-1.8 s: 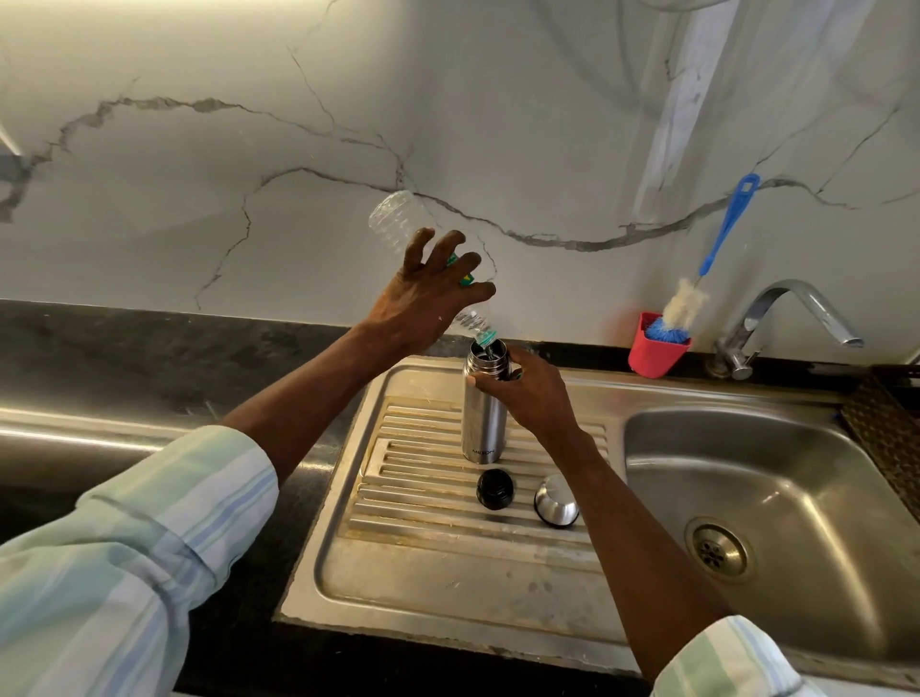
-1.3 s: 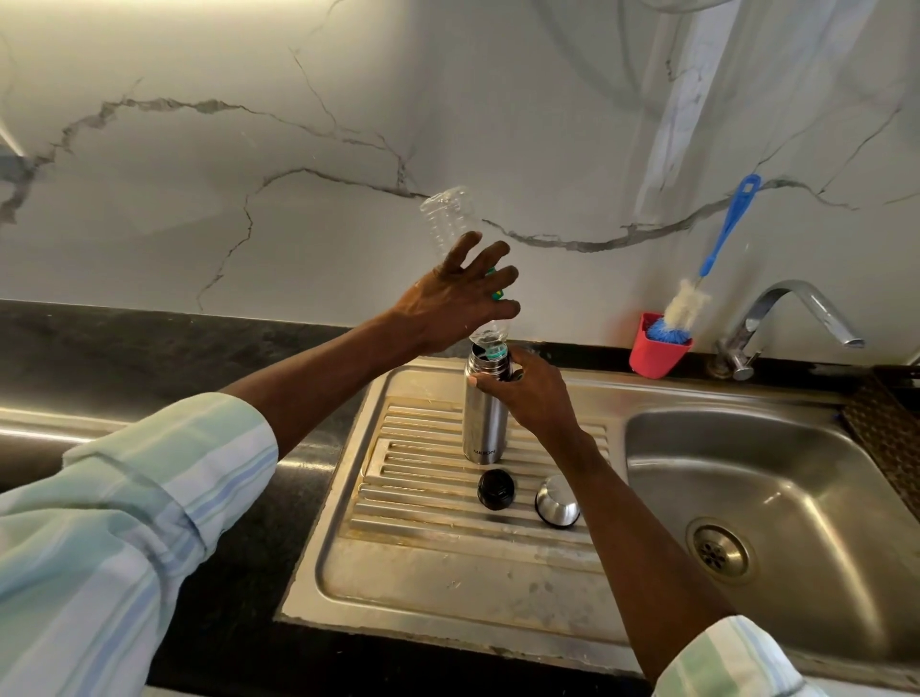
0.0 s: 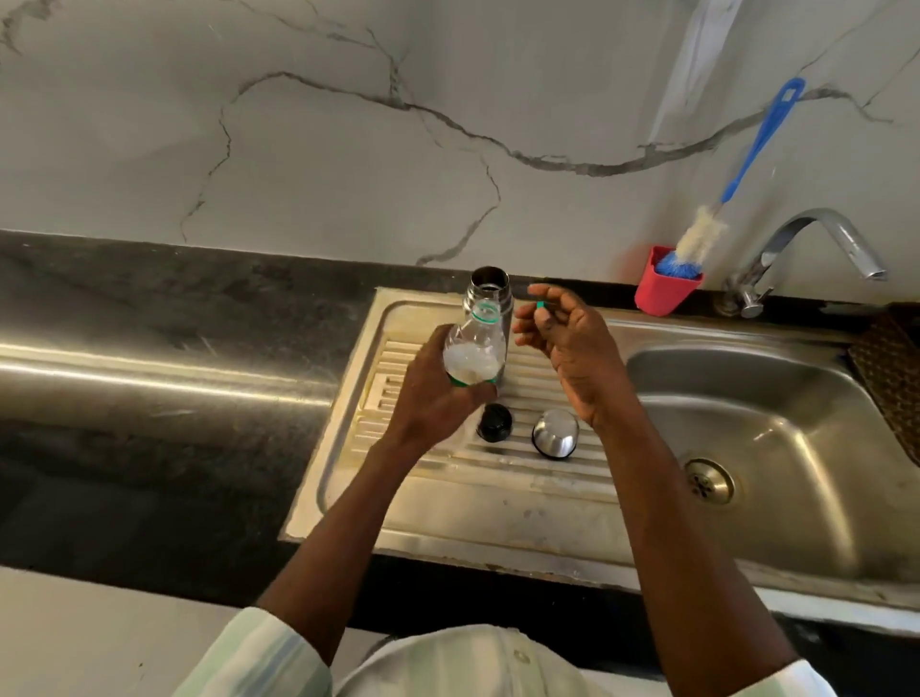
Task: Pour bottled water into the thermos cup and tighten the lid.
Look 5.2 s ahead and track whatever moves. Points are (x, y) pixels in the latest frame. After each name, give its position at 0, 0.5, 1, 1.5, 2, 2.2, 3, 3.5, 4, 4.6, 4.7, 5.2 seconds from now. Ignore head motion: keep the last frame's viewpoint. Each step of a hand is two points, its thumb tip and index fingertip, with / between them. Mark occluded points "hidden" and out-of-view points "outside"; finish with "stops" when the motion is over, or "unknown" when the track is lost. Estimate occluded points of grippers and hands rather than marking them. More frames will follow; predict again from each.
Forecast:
clear plastic water bottle with green label: (474, 354) (540, 439) (618, 489) (649, 499) (651, 503) (653, 497) (703, 520) (692, 450) (632, 286) (599, 250) (595, 249) (596, 256)
small green bottle cap: (540, 305) (558, 374) (661, 403) (707, 412) (701, 412) (691, 405) (751, 416) (713, 355) (644, 243) (612, 204) (606, 201) (614, 207)
left hand: (497, 390)/(472, 337) (564, 465)/(546, 409) (650, 501)/(641, 453) (685, 518)/(668, 466) (682, 518)/(676, 473) (694, 511)/(667, 454) (739, 523)/(734, 484) (754, 442)/(675, 394) (656, 305)/(608, 276) (567, 308)/(562, 297) (568, 310)/(563, 300) (587, 310)/(584, 299)
right hand: (536, 317)/(526, 299) (557, 374)/(543, 360) (640, 414)/(635, 388) (700, 413)/(685, 386) (694, 409)/(664, 389) (682, 404)/(665, 389) (737, 418)/(694, 398) (740, 394)/(728, 364) (607, 325)/(626, 298) (581, 264)/(604, 257) (578, 263)/(602, 256) (593, 281)/(641, 255)

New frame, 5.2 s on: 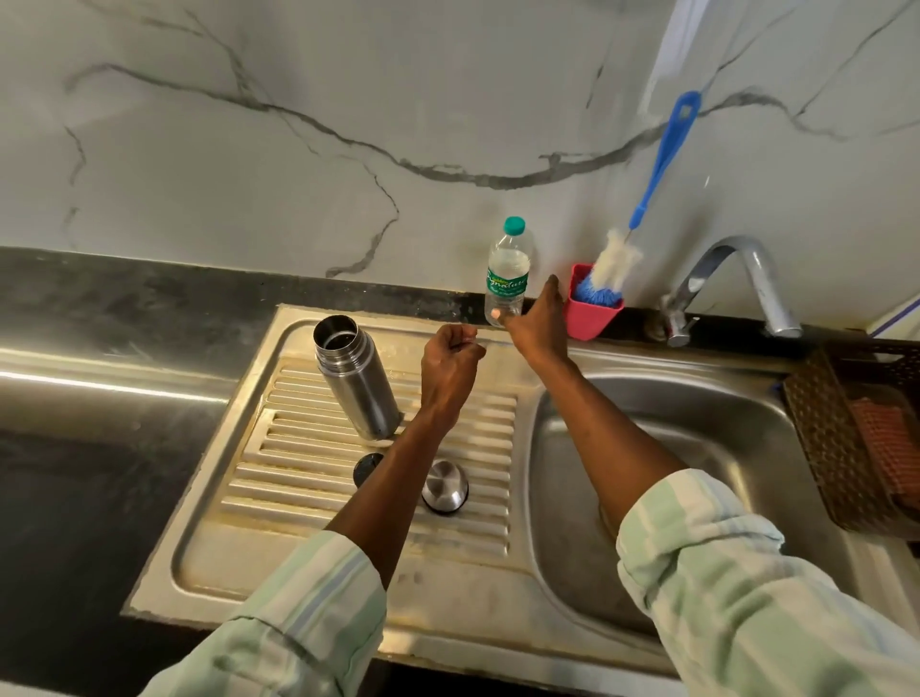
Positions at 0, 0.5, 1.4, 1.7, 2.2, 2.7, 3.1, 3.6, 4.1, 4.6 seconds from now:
black thermos stopper: (367, 469) (368, 469) (371, 470) (408, 354) (350, 330) (348, 329) (353, 322) (359, 318) (353, 331) (351, 332)
left hand: (480, 349)/(477, 336) (414, 483)/(415, 474) (322, 452)/(313, 418) (338, 419)/(334, 340) (370, 396)/(364, 343) (371, 394)/(368, 346) (371, 390)/(369, 341) (371, 387)/(368, 336) (363, 395)/(369, 345) (366, 396)/(369, 346)
right hand: (495, 310)/(554, 278) (481, 459)/(474, 446) (367, 496)/(352, 447) (356, 374)/(407, 331) (317, 360)/(324, 300) (311, 359)/(335, 314) (329, 350)/(352, 304) (325, 343)/(345, 294) (308, 365)/(355, 321) (311, 364)/(350, 308)

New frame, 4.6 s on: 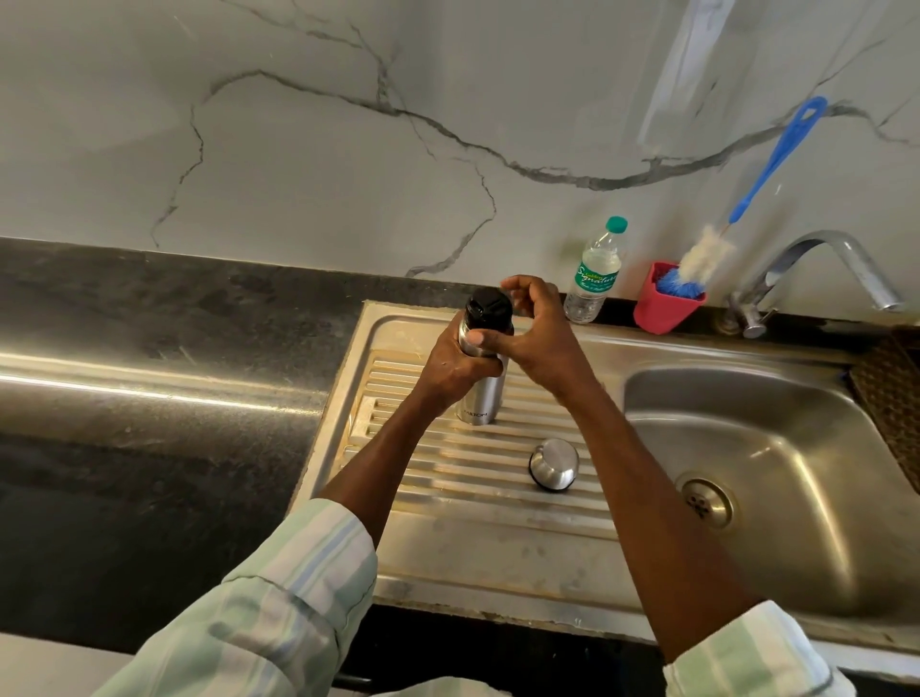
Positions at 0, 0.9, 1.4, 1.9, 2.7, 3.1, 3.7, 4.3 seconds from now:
steel thermos cup lid: (553, 464) (553, 464) (553, 464) (553, 464) (545, 465) (555, 373) (477, 321) (476, 321)
left hand: (499, 371)/(495, 327) (494, 372)/(497, 331) (494, 373)/(496, 329) (495, 364)/(491, 330) (519, 394)/(460, 341) (504, 382)/(454, 327) (500, 380)/(481, 332) (501, 380)/(480, 332)
right hand: (472, 334)/(498, 286) (466, 333)/(478, 295) (460, 333)/(475, 298) (457, 323)/(490, 292) (530, 474)/(547, 429) (529, 376)/(563, 345) (464, 346)/(477, 281) (473, 331)/(487, 280)

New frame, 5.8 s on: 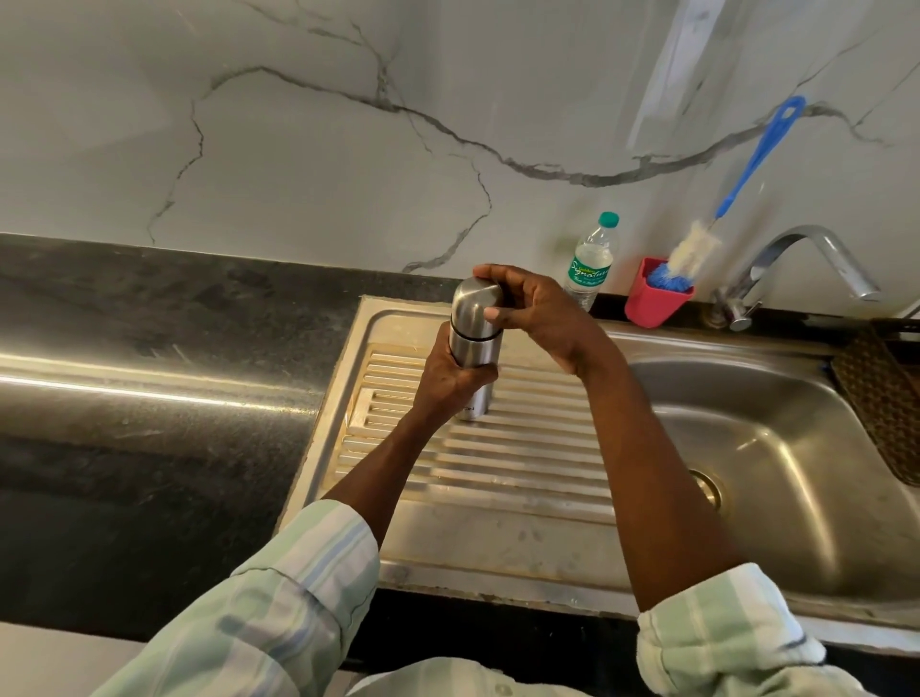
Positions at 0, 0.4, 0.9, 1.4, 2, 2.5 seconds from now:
right hand: (483, 316)/(479, 274) (470, 325)/(483, 281) (454, 322)/(487, 279) (472, 319)/(482, 276) stops

